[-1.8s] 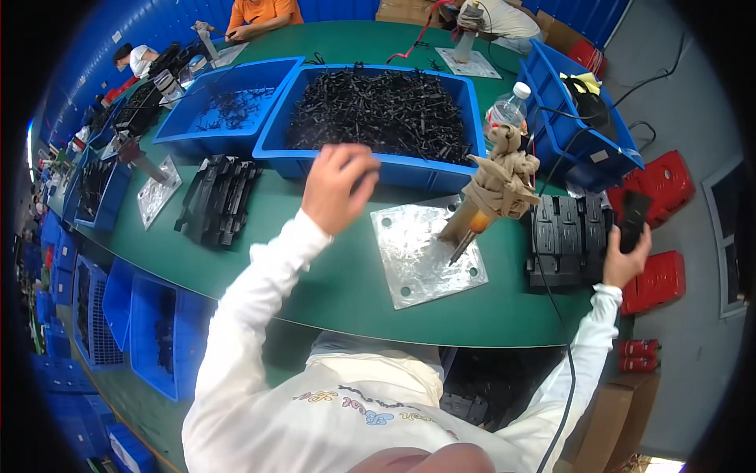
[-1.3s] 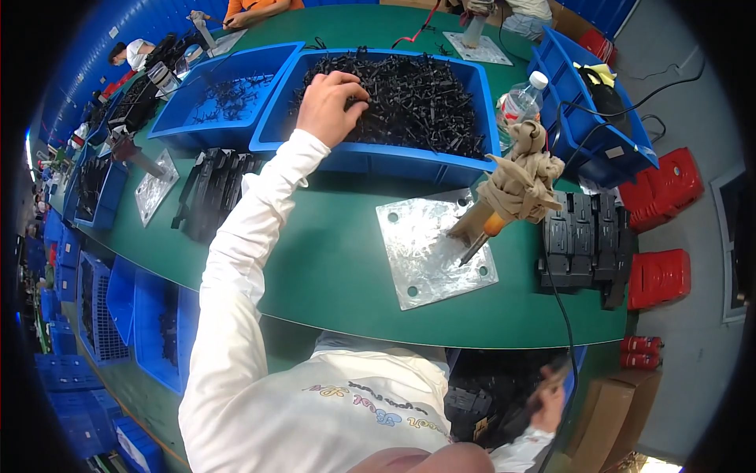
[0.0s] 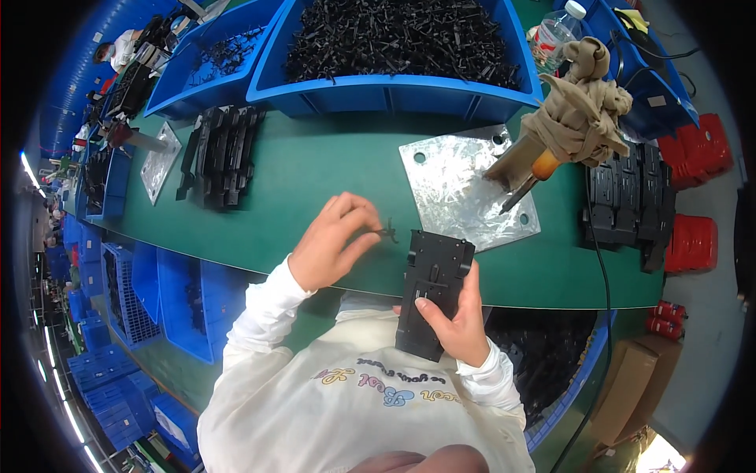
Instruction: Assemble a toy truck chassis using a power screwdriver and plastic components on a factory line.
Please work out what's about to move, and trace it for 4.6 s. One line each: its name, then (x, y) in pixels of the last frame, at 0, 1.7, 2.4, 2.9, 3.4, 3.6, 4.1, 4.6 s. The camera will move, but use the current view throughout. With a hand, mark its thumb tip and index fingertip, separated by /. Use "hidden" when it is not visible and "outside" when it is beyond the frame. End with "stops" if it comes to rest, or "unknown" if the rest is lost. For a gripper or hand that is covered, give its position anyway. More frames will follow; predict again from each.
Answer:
black toy truck chassis: (432, 293) (432, 306) (435, 305) (447, 278) (431, 296) (436, 295) (444, 301) (454, 301)
small black plastic component: (387, 232) (420, 248) (424, 252) hidden hidden hidden hidden hidden
left hand: (369, 236)/(371, 227) (407, 274)/(430, 266) (409, 280)/(438, 269) (433, 289)/(440, 280) (430, 281)/(433, 263) (435, 283)/(438, 261) (445, 293)/(451, 247) (445, 290)/(451, 265)
right hand: (420, 302)/(444, 248) (420, 319)/(449, 253) (429, 307)/(445, 256) (471, 251)/(468, 241) (471, 250)/(469, 238) (474, 252)/(474, 240) (488, 258)/(479, 261) (475, 267)/(472, 253)

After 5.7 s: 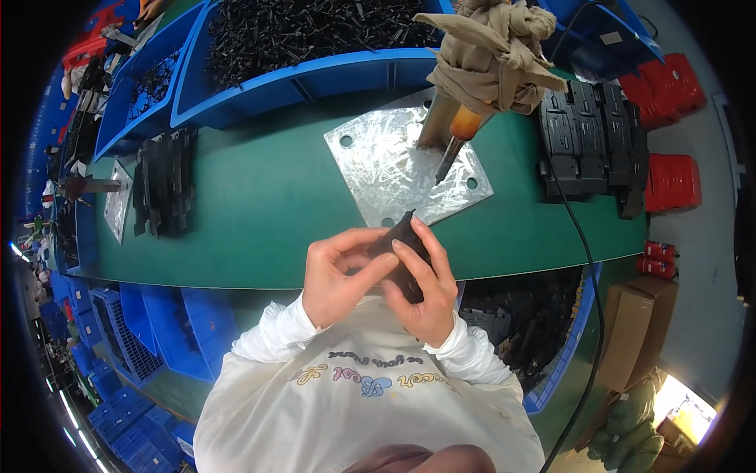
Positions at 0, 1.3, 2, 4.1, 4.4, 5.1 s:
black toy truck chassis: (405, 260) (440, 263) stops
left hand: (389, 259)/(390, 234) (401, 215)/(399, 185) (396, 213)/(397, 183) unknown
right hand: (392, 278)/(397, 244) (457, 213)/(419, 200) stops

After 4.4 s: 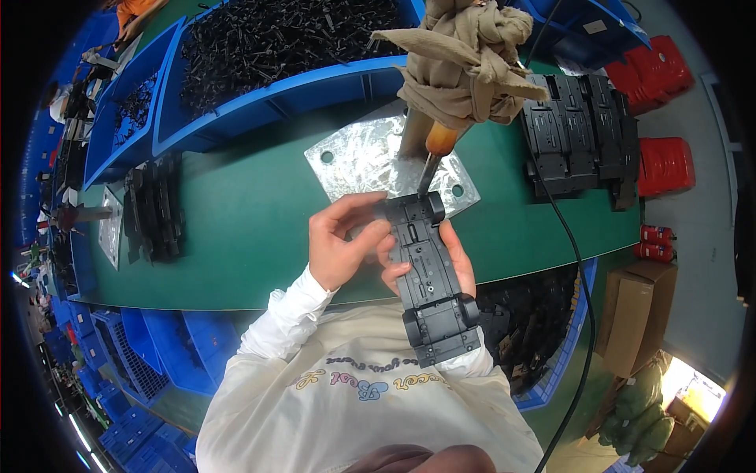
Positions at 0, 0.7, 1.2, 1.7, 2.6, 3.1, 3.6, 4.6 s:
black toy truck chassis: (430, 278) (428, 278) (429, 277) (429, 277) (438, 273) (442, 273) stops
right hand: (444, 220)/(400, 209) (443, 220)/(404, 209) (444, 220)/(400, 209) (445, 220)/(400, 209) (455, 221)/(418, 208) (467, 223)/(428, 209) (472, 220)/(433, 205) unknown

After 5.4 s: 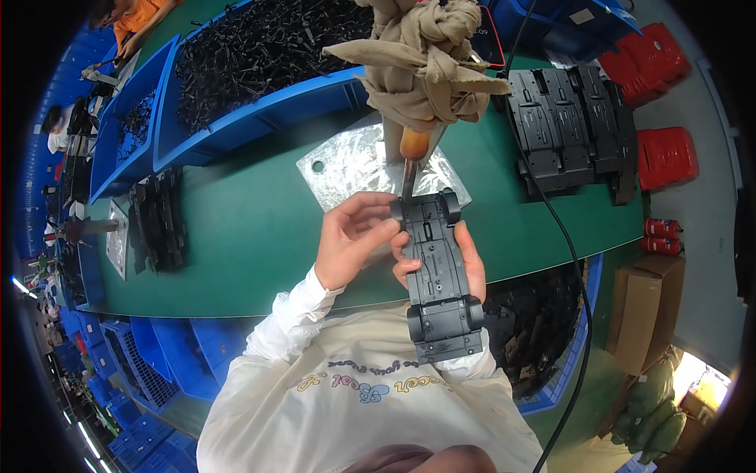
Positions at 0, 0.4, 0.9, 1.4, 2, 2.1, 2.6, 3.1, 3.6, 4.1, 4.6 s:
black toy truck chassis: (437, 276) (437, 276) (437, 276) (437, 276) (437, 275) (437, 275) (436, 274) (435, 274) (430, 264) (429, 251) (430, 249)

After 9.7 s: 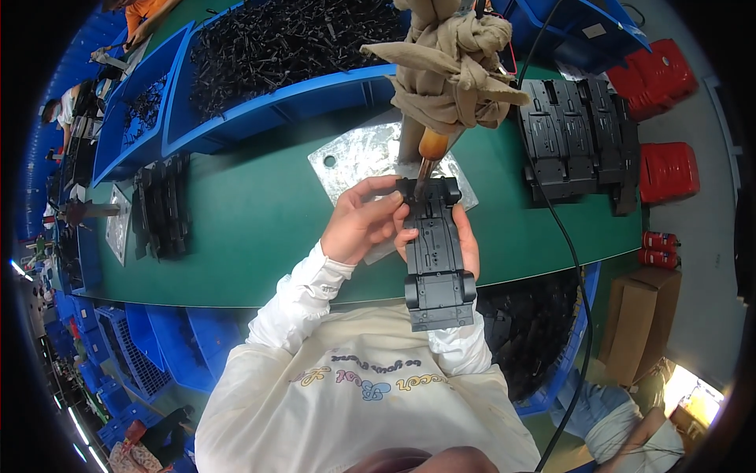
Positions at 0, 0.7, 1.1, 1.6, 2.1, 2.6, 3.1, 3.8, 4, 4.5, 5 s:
black toy truck chassis: (435, 252) (419, 262) (413, 255) (406, 250) stops
left hand: (393, 194)/(396, 182) (383, 204)/(385, 193) (378, 200)/(380, 184) (370, 190)/(373, 176) stops
right hand: (458, 203)/(428, 188) (444, 218)/(398, 213) (434, 218)/(407, 218) (429, 208)/(402, 209) (429, 207)/(404, 208) unknown

